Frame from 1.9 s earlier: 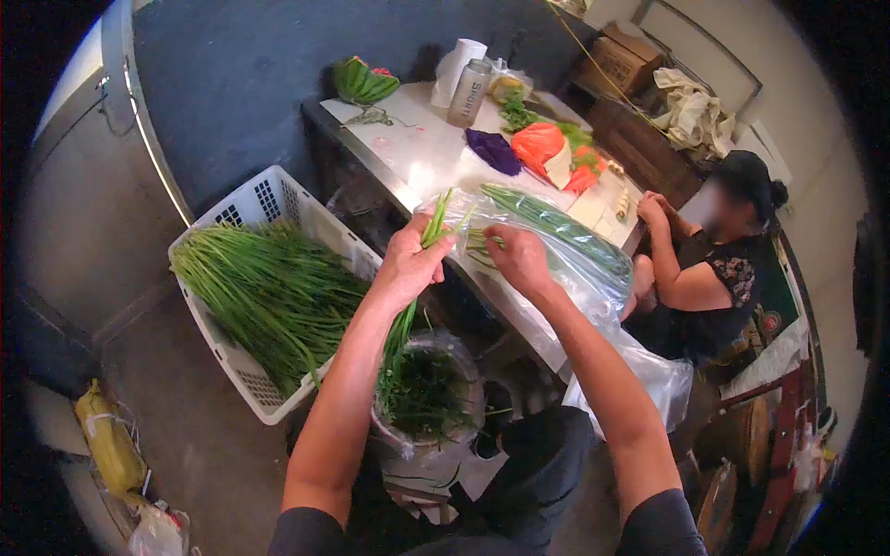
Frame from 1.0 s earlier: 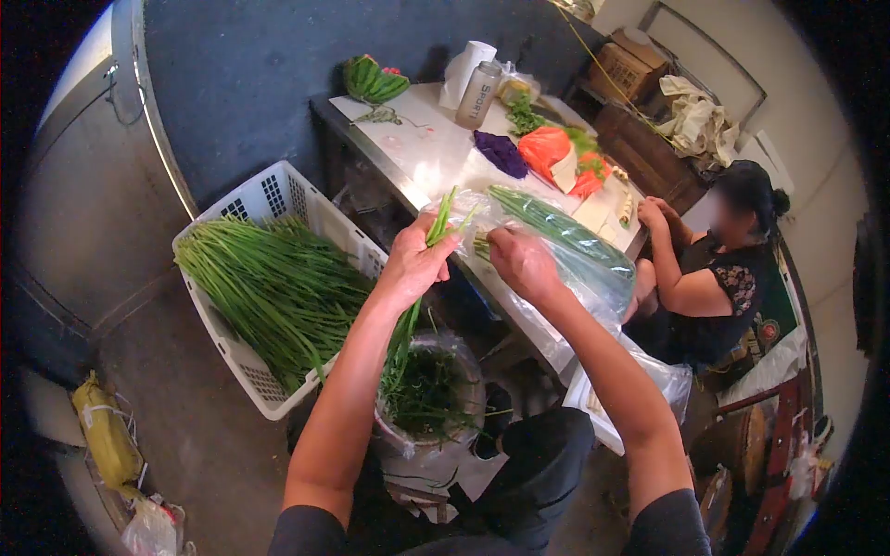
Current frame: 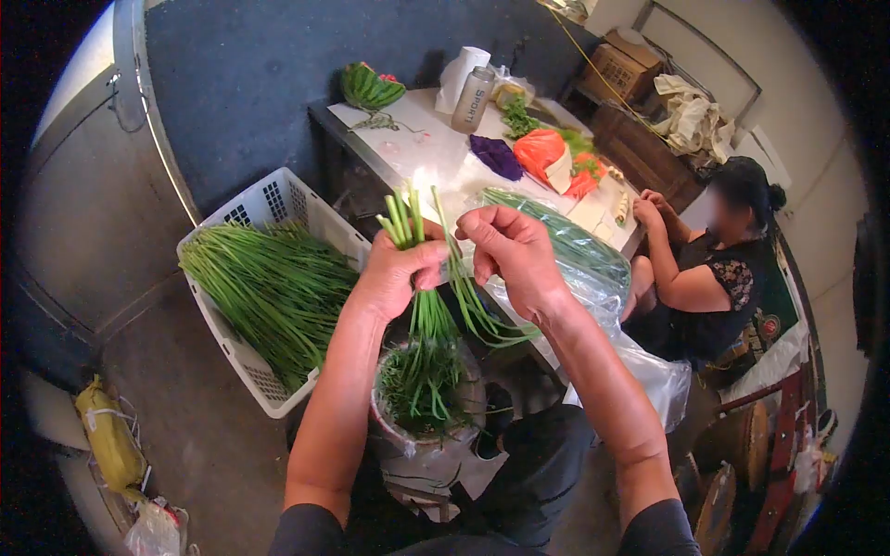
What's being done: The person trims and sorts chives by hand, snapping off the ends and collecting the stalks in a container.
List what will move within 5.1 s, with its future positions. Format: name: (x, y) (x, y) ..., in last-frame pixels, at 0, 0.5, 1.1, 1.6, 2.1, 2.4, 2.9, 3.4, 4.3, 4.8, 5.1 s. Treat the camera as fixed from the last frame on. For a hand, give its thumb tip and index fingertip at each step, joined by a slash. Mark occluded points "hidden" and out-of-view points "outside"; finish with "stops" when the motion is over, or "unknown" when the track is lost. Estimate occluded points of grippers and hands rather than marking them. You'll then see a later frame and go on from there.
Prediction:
bunch of green chives: (427, 306) (374, 294) (409, 326) (410, 329) (414, 335) (421, 345) (426, 348) (424, 344) (426, 308) (418, 310) (419, 310)
single chive stalk: (462, 278) (362, 259) (453, 301) (442, 310) (444, 318) (455, 330) (455, 334) (453, 331) (441, 279) stops
left hand: (448, 251)/(446, 247) (345, 217)/(350, 212) (450, 287)/(440, 281) (459, 307)/(449, 296) (454, 303)/(451, 301) (468, 309)/(465, 308) (474, 316)/(468, 313) (472, 312)/(472, 315) (448, 252)/(453, 249) stops
right hand: (470, 219)/(463, 228) (435, 277)/(429, 280) (457, 276)/(454, 281) (481, 288)/(485, 287) (473, 339)/(471, 337) (480, 296)/(473, 302) (480, 292)/(475, 304) (487, 301)/(479, 309) (495, 254)/(493, 245) (483, 250)/(485, 247) (490, 247)/(490, 241)

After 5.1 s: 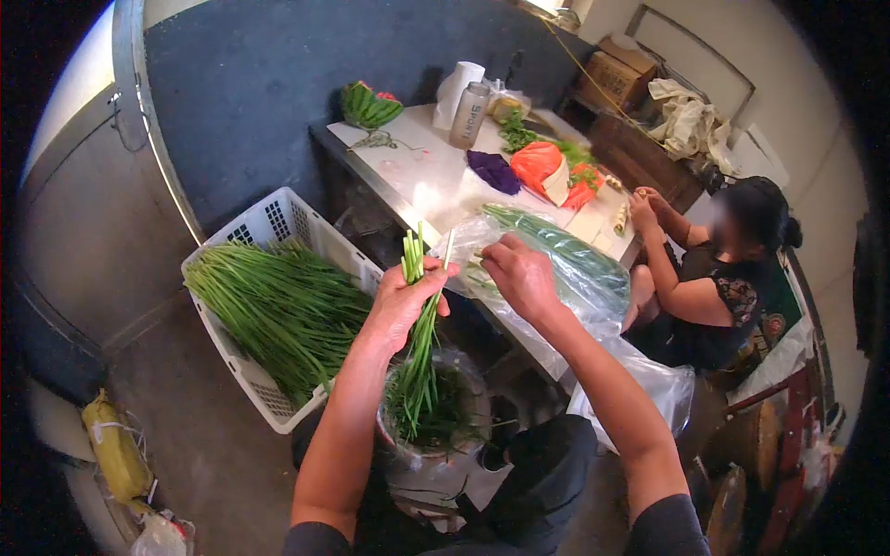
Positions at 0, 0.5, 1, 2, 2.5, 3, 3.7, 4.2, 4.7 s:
bunch of green chives: (420, 327) (426, 344) (411, 351) (417, 353) (417, 362) (412, 364) (422, 369) (423, 364) (420, 348)
single chive stalk: (512, 278) (464, 334) (445, 344) (448, 344) (445, 348) (445, 354) (453, 363) (451, 354) (430, 323)
left hand: (445, 273)/(449, 271) (447, 297)/(450, 283) (444, 309)/(436, 301) (458, 312)/(451, 312) (464, 328)/(454, 324) (455, 325)/(453, 327) (472, 335)/(463, 333) (460, 323)/(467, 332) (417, 285)/(432, 295)
right hand: (489, 263)/(489, 257) (459, 257)/(444, 257) (457, 269)/(441, 272) (466, 304)/(462, 309) (472, 323)/(478, 319) (470, 358)/(471, 351) (478, 314)/(472, 324) (482, 321)/(477, 322) (469, 347)/(477, 350)

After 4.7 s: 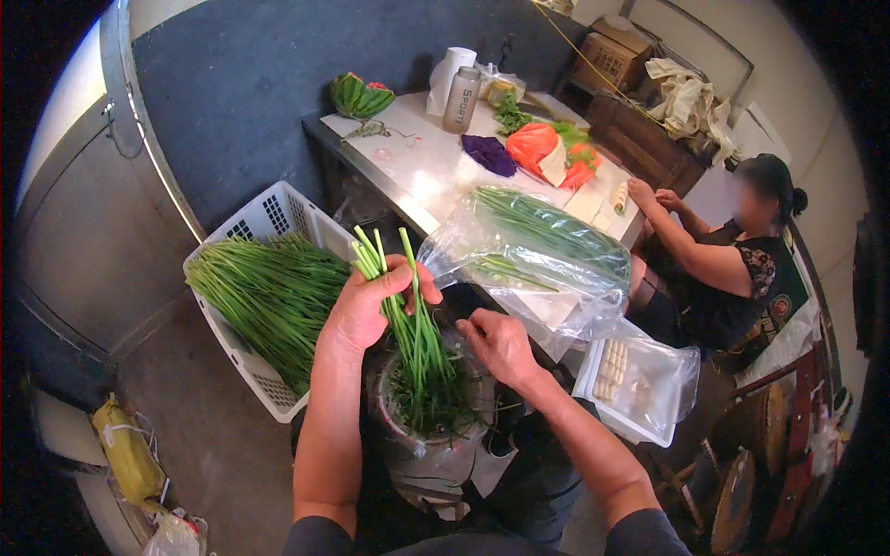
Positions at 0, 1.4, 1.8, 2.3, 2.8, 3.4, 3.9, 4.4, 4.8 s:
bunch of green chives: (412, 331) (420, 351) (415, 350) (420, 353) (422, 353) (426, 353) (427, 357) (416, 336) (408, 328)
single chive stalk: hidden (468, 325) (463, 326) (465, 339) (464, 348) (458, 343) (448, 352) (437, 315) (430, 303)
left hand: (405, 268)/(422, 277) (459, 311)/(464, 294) (456, 309)/(451, 306) (464, 315)/(456, 316) (470, 312)/(461, 316) (469, 320)/(461, 322) (465, 328)/(456, 330) (449, 284)/(457, 278) (439, 273)/(446, 274)
right hand: (465, 330)/(474, 333) (458, 265)/(452, 278) (478, 262)/(468, 284) (474, 273)/(468, 289) (477, 280)/(469, 298) (495, 268)/(489, 282) (498, 267)/(493, 297) (485, 249)/(484, 239) (477, 256)/(482, 254)

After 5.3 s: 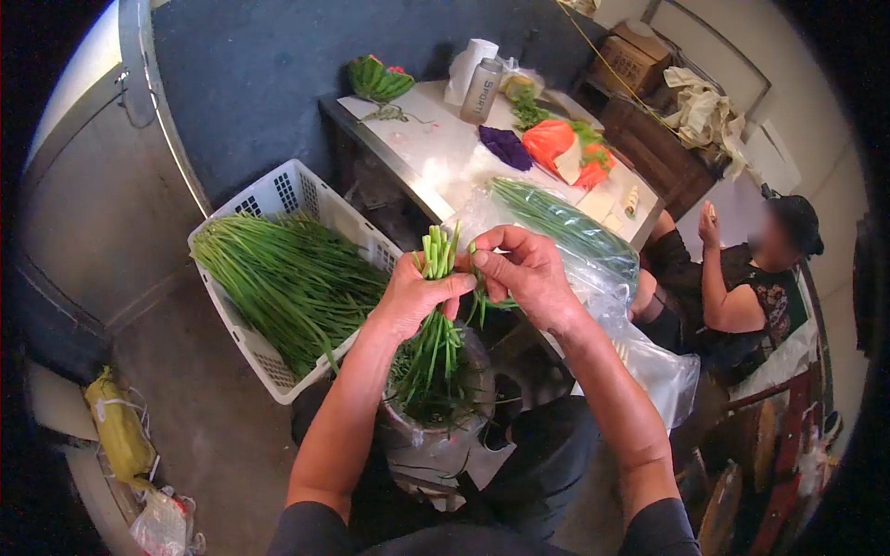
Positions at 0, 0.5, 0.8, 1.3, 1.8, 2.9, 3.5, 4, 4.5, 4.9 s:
bunch of green chives: (434, 322) (422, 325) (414, 326) (427, 334) (436, 338) (442, 317) (442, 284) (442, 297) (436, 307) (431, 296)
single chive stalk: (481, 299) (446, 318) (441, 317) (453, 320) (460, 329) (465, 294) (462, 259) (465, 265) (461, 279) (452, 265)
single chive stalk: hidden hidden hidden (535, 272) (535, 272) (528, 272) (533, 228) (526, 233) (519, 238) (513, 243)
left hand: (472, 279)/(471, 272) (460, 286)/(449, 281) (457, 292)/(448, 285) (468, 297)/(468, 298) (480, 305)/(474, 303) (477, 265)/(478, 262) (473, 229)/(481, 223) (477, 236)/(486, 240) (484, 244)/(487, 247) (469, 232)/(468, 237)
right hand: (478, 252)/(473, 253) (476, 266)/(473, 271) (500, 260)/(499, 264) (482, 303)/(478, 303) (491, 280)/(483, 287) (512, 270)/(512, 263) (512, 227)/(515, 218) (512, 227)/(514, 213) (510, 236)/(509, 228) (514, 259)/(514, 257)

